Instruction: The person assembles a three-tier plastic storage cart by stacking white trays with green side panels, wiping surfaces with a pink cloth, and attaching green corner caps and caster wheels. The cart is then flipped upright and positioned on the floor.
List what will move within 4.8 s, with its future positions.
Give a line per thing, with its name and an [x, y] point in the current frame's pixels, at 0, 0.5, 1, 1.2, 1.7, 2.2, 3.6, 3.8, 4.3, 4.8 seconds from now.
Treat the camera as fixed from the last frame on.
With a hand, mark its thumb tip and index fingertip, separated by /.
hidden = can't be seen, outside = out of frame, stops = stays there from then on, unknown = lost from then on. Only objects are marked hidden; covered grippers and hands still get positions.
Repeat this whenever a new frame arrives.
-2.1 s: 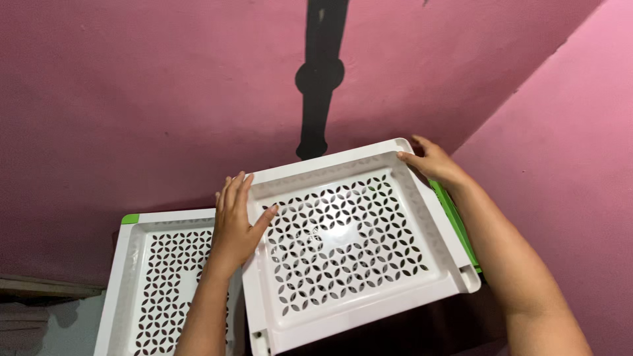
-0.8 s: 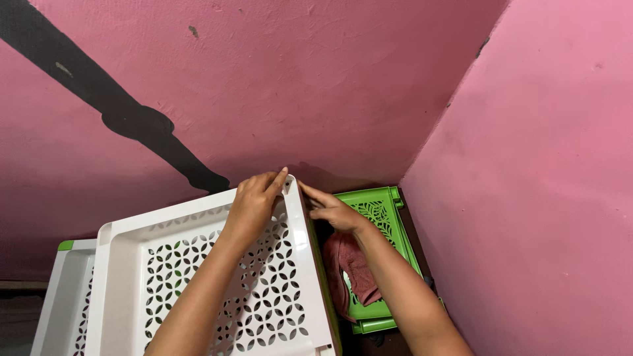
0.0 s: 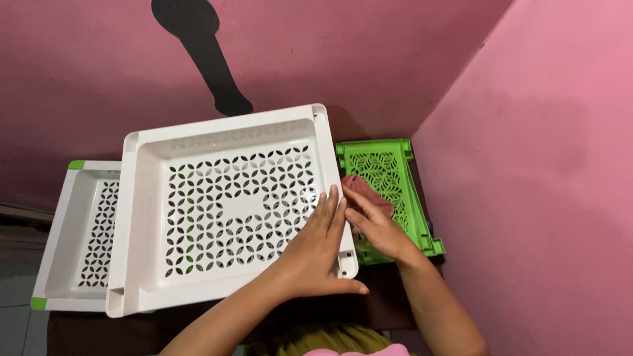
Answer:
white perforated tray with open corner sockets: [237, 208] [236, 224] [244, 218] [245, 226] stops
green leaf-pattern side panel: [379, 196] [379, 196] [379, 196] [377, 194] [379, 193] [429, 161] [433, 132] [411, 148] [408, 167] [391, 160]
left hand: [360, 283]/[340, 197] [333, 284]/[333, 222] [339, 288]/[337, 221] [363, 286]/[341, 214] [372, 267]/[353, 213] [380, 265]/[358, 206] [371, 176]/[350, 140] [372, 186]/[353, 144] [360, 178]/[343, 147] [363, 171]/[354, 147]
right hand: [346, 212]/[342, 188] [345, 283]/[344, 247] [367, 273]/[361, 227] [399, 216]/[407, 201] [419, 211]/[429, 199] [478, 194]/[487, 176] [441, 208]/[459, 196] [426, 217]/[454, 198] [436, 234]/[447, 225] [421, 232]/[432, 228]

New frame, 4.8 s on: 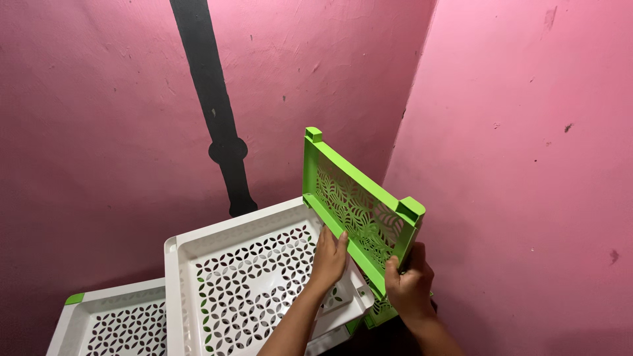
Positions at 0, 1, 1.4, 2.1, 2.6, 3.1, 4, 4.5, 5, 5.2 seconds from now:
green leaf-pattern side panel: [358, 213] [299, 223] [285, 251] [239, 224] [222, 234] [235, 235] [232, 244] [235, 257] [222, 272] [232, 268]
pink cloth: [363, 260] [363, 260] [363, 260] [261, 292] [280, 332] outside [264, 328] [290, 263] [284, 263] [251, 322]
left hand: [344, 232]/[333, 221] [234, 280]/[252, 261] [226, 284]/[239, 277] [215, 305]/[220, 288] [186, 319]/[197, 303] [201, 319]/[210, 304] [199, 323]/[209, 308] [198, 333]/[200, 315] [182, 340]/[197, 327] [184, 335]/[199, 324]
right hand: [394, 258]/[400, 252] [364, 203]/[359, 203] [364, 217]/[359, 213] [281, 292]/[271, 274] [287, 335]/[291, 329] [250, 345]/[243, 335] [252, 332]/[249, 323] [281, 278]/[271, 271] [277, 281]/[265, 277] [254, 322]/[249, 314]

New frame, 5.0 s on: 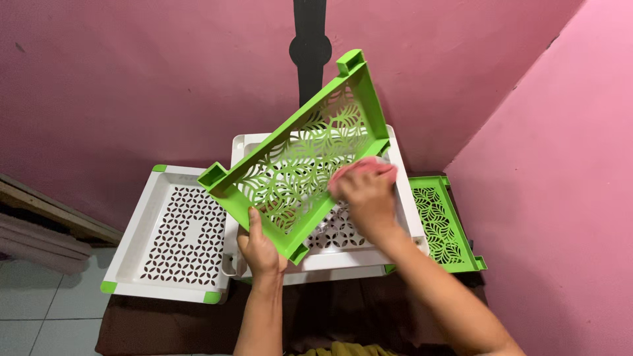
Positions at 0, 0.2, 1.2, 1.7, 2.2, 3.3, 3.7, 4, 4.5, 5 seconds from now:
green leaf-pattern side panel: [299, 163] [307, 163] [310, 148] [299, 168] [302, 168] [295, 165] [283, 163] [268, 158] [321, 147] [441, 140]
pink cloth: [362, 174] [319, 216] [320, 228] [384, 174] [387, 197] [355, 232] [335, 207] [353, 230] [439, 241] [428, 248]
left hand: [253, 210]/[265, 205] [254, 207]/[266, 203] [257, 205]/[263, 198] [242, 212]/[248, 204] [239, 194]/[248, 194] [270, 201]/[286, 194] [255, 202]/[267, 191] [245, 201]/[255, 188] [292, 172]/[307, 166] [395, 168]/[390, 165]
right hand: [349, 189]/[338, 181] [319, 218]/[317, 209] [299, 248]/[294, 242] [385, 171]/[391, 153] [395, 182]/[411, 173] [336, 247]/[333, 233] [337, 224]/[335, 202] [327, 231]/[332, 224] [450, 192]/[456, 193] [467, 205]/[471, 196]

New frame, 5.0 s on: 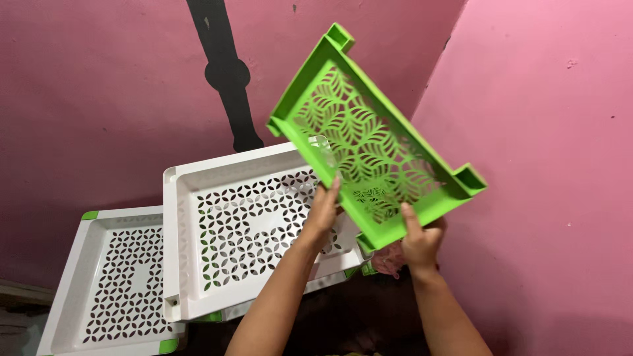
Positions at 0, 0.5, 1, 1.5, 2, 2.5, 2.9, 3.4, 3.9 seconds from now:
green leaf-pattern side panel: [368, 146] [372, 162] [352, 165] [356, 159] [353, 160] [354, 171] [361, 159] [360, 167] [360, 167]
green leaf-pattern side panel: [374, 208] [374, 208] [374, 208] [374, 208] [374, 208] [374, 208] [374, 208] [397, 206] [390, 190]
left hand: [334, 180]/[333, 178] [352, 204]/[337, 175] [345, 210]/[330, 177] [347, 217]/[345, 186] [341, 205]/[341, 189] [323, 161]/[326, 151] [348, 206]/[350, 182] [357, 221]/[349, 199] [363, 227]/[353, 201]
right hand: [404, 202]/[407, 193] [405, 209]/[425, 188] [381, 219]/[394, 204] [377, 226]/[385, 216] [371, 228]/[378, 219] [372, 237]/[374, 236] [367, 233]/[377, 215] [403, 222]/[409, 215] [415, 215]/[418, 214]

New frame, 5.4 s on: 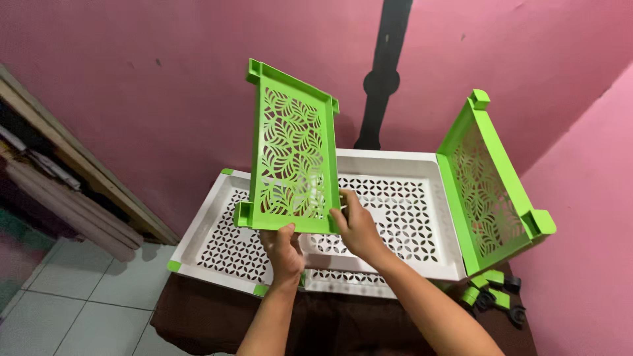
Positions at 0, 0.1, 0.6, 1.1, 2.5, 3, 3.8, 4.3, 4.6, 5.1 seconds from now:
white perforated tray with open corner sockets: [376, 215] [376, 215] [376, 215] [376, 215] [376, 215] [376, 215] [365, 203] [370, 227] stops
green leaf-pattern side panel: [487, 190] [487, 190] [487, 190] [487, 190] [487, 190] [487, 190] [463, 172] [426, 282] stops
green leaf-pattern side panel: [293, 153] [280, 157] [282, 168] [281, 167] [285, 165] [285, 151] [293, 151] [273, 155] stops
left hand: [290, 221]/[284, 205] [270, 222]/[269, 201] [272, 215]/[269, 202] [285, 226]/[279, 209] [292, 249]/[286, 225] [295, 238]/[291, 230] [295, 230]/[292, 219] [271, 253]/[251, 244] [229, 280]/[209, 296] [201, 277]/[194, 287]
right hand: [331, 210]/[337, 193] [312, 223]/[318, 201] [300, 240]/[301, 225] [295, 236]/[303, 223] [299, 161]/[305, 149] [328, 168]/[337, 151] [464, 241]/[472, 237] [326, 269]/[323, 267] [293, 250]/[292, 247] [318, 229]/[318, 226]

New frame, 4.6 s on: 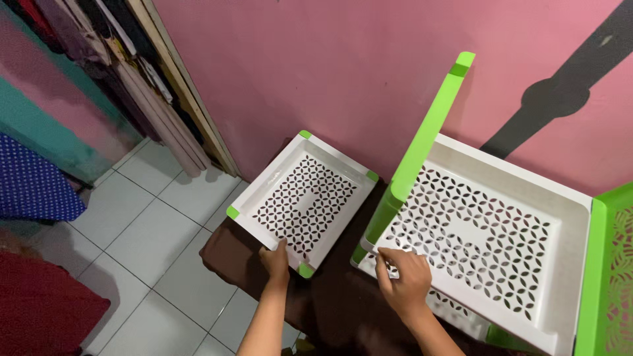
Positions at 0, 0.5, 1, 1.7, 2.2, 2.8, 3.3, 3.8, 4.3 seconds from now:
white tray with green corner caps: [305, 203] [297, 187] [342, 89] [589, 205] [597, 233] [591, 231] [586, 230] [575, 227] [573, 228]
green leaf-pattern side panel: [420, 153] [420, 153] [420, 153] [420, 153] [407, 271] [403, 257] [391, 239] [389, 230] [389, 238]
left hand: [284, 239]/[261, 244] [260, 227]/[251, 232] [252, 145]/[255, 136] [452, 143]/[463, 153] [430, 266]/[432, 169] [436, 254]/[422, 178] [426, 253]/[406, 205] [401, 229]/[396, 201] [416, 232]/[402, 204]
right hand: [380, 256]/[381, 253] [410, 239]/[409, 235] [505, 228]/[577, 185] outside outside outside [592, 335]/outside [554, 295]/[552, 277] [550, 299]/[548, 274]

